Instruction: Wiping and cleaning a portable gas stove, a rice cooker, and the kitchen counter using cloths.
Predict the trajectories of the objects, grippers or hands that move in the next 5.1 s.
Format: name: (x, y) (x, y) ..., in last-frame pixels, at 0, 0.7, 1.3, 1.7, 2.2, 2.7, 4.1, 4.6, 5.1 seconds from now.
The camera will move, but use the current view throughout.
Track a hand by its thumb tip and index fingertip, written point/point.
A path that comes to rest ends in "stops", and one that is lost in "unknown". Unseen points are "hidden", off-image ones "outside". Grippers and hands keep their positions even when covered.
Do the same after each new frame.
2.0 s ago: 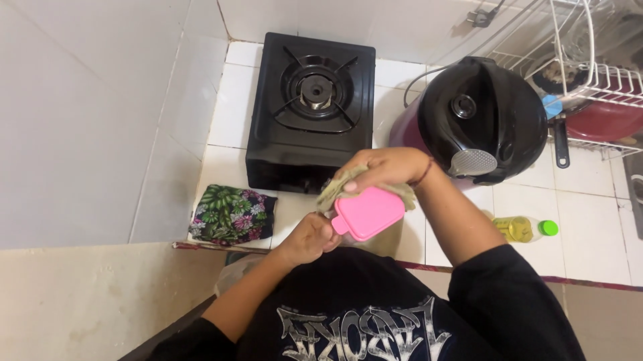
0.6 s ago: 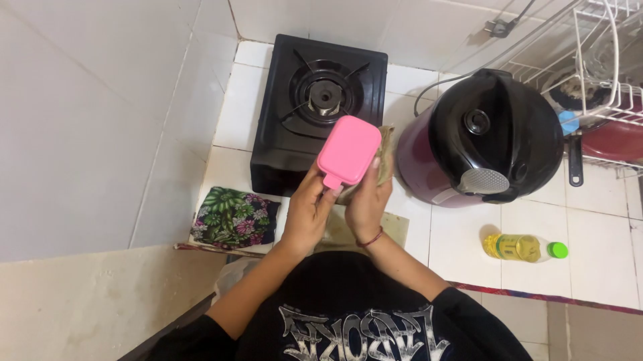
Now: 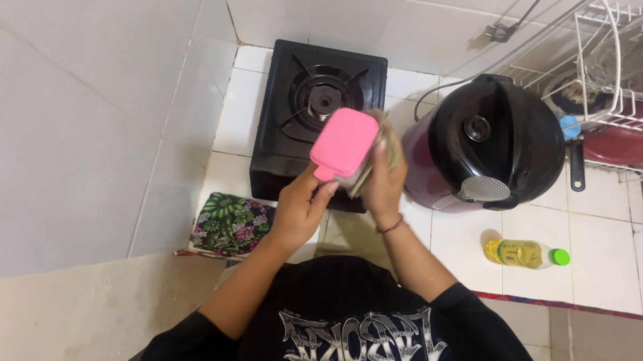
clear container with pink lid: (345, 144) (270, 100) (238, 77) (229, 77) (229, 77) (229, 77) (229, 77) (229, 77) (247, 67)
small olive green cloth: (382, 148) (327, 182) (406, 232) (405, 243) (449, 284) (515, 357) hidden hidden hidden
cooking oil bottle with green cap: (522, 254) (522, 254) (522, 254) (522, 254) (522, 254) (532, 250) (250, 13) (252, 34) (252, 34)
left hand: (335, 182)/(334, 160) (264, 130)/(261, 116) (243, 97)/(241, 98) (239, 103)/(227, 97) (391, 190)/(392, 179) (526, 274)/(526, 228) (263, 30)/(238, 3) (258, 54)/(223, 20) (255, 89)/(236, 54)
right hand: (382, 141)/(386, 112) (339, 153)/(314, 156) (428, 214)/(411, 210) (427, 225)/(413, 219) (461, 267)/(443, 260) (532, 344)/(514, 332) unknown

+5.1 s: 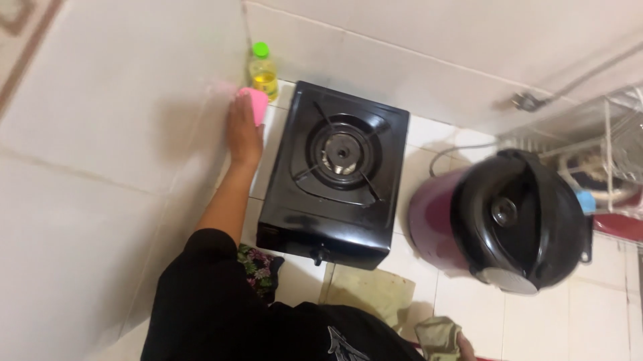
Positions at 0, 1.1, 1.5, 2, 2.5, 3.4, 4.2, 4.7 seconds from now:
small olive green cloth: hidden (462, 310) (478, 324) (499, 343) (490, 320) (382, 289) stops
large pale beige cloth: (370, 296) (397, 311) (499, 339) (596, 248) (593, 224) (566, 206) (556, 208) (551, 235)
left hand: (261, 126)/(244, 92) (395, 322)/(390, 301) (526, 354)/(524, 324) outside/(351, 349) (460, 334)/(462, 305) (492, 193)/(483, 161) (497, 195)/(497, 161) (500, 204)/(500, 170)

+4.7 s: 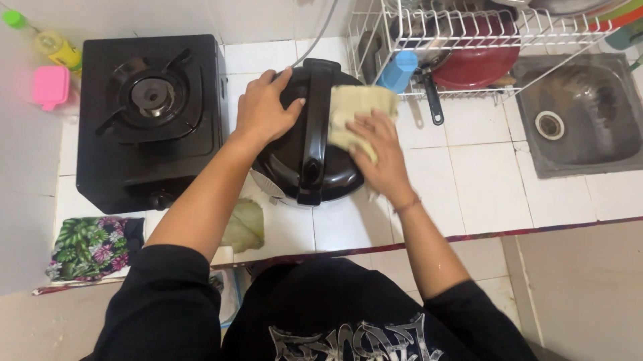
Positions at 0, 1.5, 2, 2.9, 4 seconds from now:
large pale beige cloth: (360, 115) (373, 187) (398, 125) (376, 147) (369, 126)
black and maroon rice cooker: (308, 135) (345, 130) (358, 132) (374, 137) (372, 125)
left hand: (300, 105)/(287, 70) (306, 106)/(293, 70) (311, 105)/(299, 70) (307, 110)/(309, 74) (313, 110)/(319, 76)
right hand: (353, 153)/(347, 131) (339, 204)/(352, 185) (398, 148)/(404, 133) (389, 150)/(370, 146) (376, 128)/(360, 127)

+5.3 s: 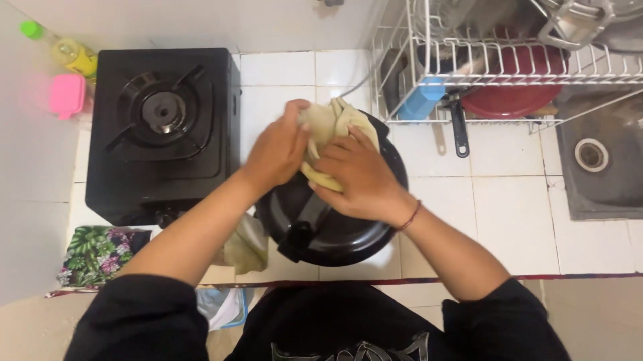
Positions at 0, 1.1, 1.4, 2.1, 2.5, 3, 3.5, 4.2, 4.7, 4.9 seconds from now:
large pale beige cloth: (337, 135) (333, 221) (391, 189) (381, 236) (420, 202) (367, 297) (191, 258) (221, 204) (218, 191) (277, 161)
black and maroon rice cooker: (332, 193) (338, 186) (351, 170) (356, 168) (355, 162) (352, 176) (296, 213) stops
translucent white rice paddle: (257, 233) (257, 233) (257, 233) (257, 233) (257, 233) (257, 233) (255, 242) (251, 256) (437, 251) (425, 245)
left hand: (303, 127)/(303, 105) (334, 142)/(323, 101) (340, 144)/(318, 97) (333, 142)/(317, 96) (331, 134)/(313, 95) (336, 128)/(314, 97) (244, 251)/(257, 230) (257, 207)/(258, 201) (304, 187)/(303, 160) (319, 175)/(314, 137)
right hand: (316, 185)/(314, 166) (327, 265)/(335, 265) (356, 228)/(373, 217) (356, 238)/(354, 226) (407, 213)/(405, 198) (378, 305)/(377, 282) (183, 342)/(176, 282) (237, 267)/(250, 261) (490, 238)/(480, 235) (452, 225)/(453, 224)

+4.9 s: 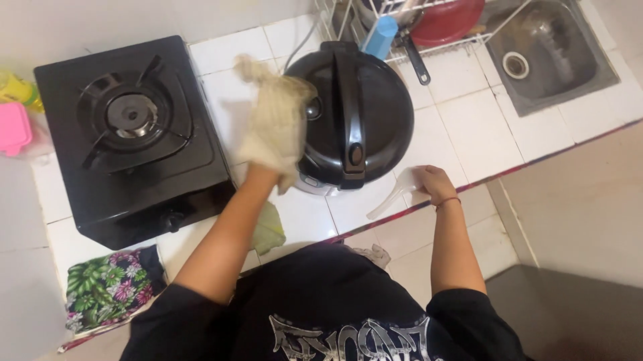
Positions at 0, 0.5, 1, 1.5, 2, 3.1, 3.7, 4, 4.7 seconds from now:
large pale beige cloth: (273, 120) (299, 120) (293, 96) (298, 141) (301, 104) (290, 152) (296, 123) (309, 111) (282, 123)
black and maroon rice cooker: (347, 120) (334, 119) (330, 109) (323, 117) (322, 122) (293, 116) (288, 112) (289, 110) (297, 112)
left hand: (318, 124)/(305, 90) (320, 141)/(328, 123) (321, 113)/(327, 96) (318, 178)/(318, 155) (312, 73)/(313, 52) (297, 129)/(305, 126) (314, 94)/(320, 116) (316, 86)/(324, 106) (291, 107)/(305, 127)
right hand: (417, 166)/(416, 168) (365, 90)/(374, 63) (363, 87)/(375, 61) (357, 88)/(363, 60) (357, 95)/(364, 67) (371, 112)/(369, 86) (367, 110)/(366, 83) (367, 109)/(365, 83) (365, 95)/(364, 71)

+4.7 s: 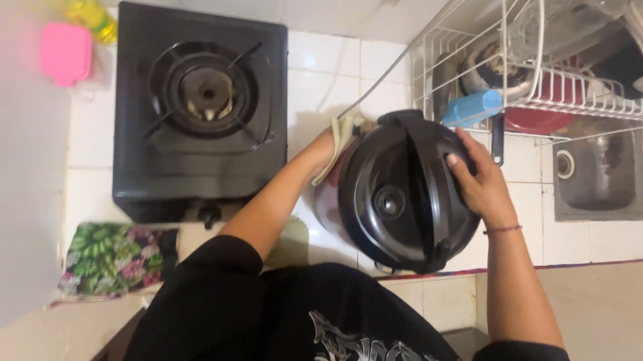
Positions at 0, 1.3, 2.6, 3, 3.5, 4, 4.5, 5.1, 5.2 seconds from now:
large pale beige cloth: (340, 140) (317, 209) (302, 127) (296, 180) (327, 126) (368, 176) (376, 171) (360, 220) (355, 233)
black and maroon rice cooker: (404, 194) (392, 174) (385, 154) (382, 160) (385, 174) (399, 201) (397, 206) (392, 198) (390, 200)
left hand: (357, 128)/(362, 153) (333, 218)/(324, 204) (302, 129)/(313, 116) (294, 183)/(300, 172) (331, 119)/(339, 100) (360, 196)/(368, 173) (380, 194)/(391, 175) (383, 273)/(396, 253) (368, 283)/(386, 265)
right hand: (449, 158)/(457, 129) (444, 145)/(454, 117) (438, 157)/(474, 129) (432, 157)/(465, 124) (430, 169)/(460, 130) (434, 181)/(453, 142) (434, 182)/(449, 143) (430, 175)/(442, 138) (428, 175)/(441, 140)

